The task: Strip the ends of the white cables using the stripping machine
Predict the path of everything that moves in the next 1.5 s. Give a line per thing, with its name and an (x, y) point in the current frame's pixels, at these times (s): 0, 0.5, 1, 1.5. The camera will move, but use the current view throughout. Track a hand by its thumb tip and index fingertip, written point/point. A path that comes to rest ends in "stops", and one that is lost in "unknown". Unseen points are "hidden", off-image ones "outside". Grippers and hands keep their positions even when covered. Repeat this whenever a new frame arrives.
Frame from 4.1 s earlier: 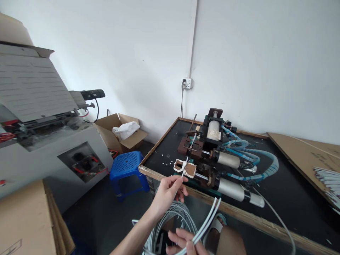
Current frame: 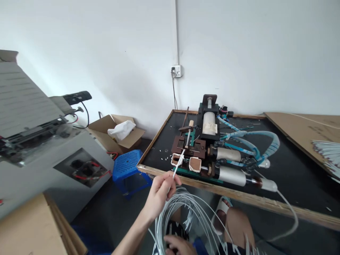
left hand: (176, 174)/(180, 186) (180, 177)/(182, 188) (182, 175)/(186, 180) (178, 175)/(180, 175)

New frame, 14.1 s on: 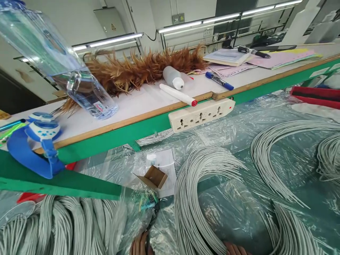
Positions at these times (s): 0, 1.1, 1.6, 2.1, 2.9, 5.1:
thick taped bundle of white cables: (189, 205) (189, 205) (189, 205) (189, 205) (190, 237) outside

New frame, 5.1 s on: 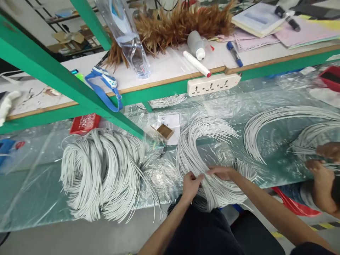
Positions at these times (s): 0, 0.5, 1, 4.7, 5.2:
thick taped bundle of white cables: (205, 174) (211, 166) (227, 171) hidden outside
slimmer bundle of white cables: hidden hidden (184, 166) (188, 166) (141, 175)
left hand: (204, 174)/(200, 179) (215, 166)/(209, 170) (213, 155)/(210, 158) (207, 168)/(206, 167) (157, 176)/(154, 181)

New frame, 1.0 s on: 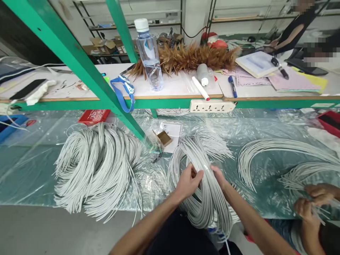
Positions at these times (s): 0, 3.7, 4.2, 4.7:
thick taped bundle of white cables: (208, 181) hidden (255, 191) (209, 180)
slimmer bundle of white cables: (174, 174) (179, 175) (134, 170) (162, 160)
left hand: (203, 169)/(201, 171) (197, 181)/(195, 180) (148, 171)/(144, 176) (180, 163)/(170, 168)

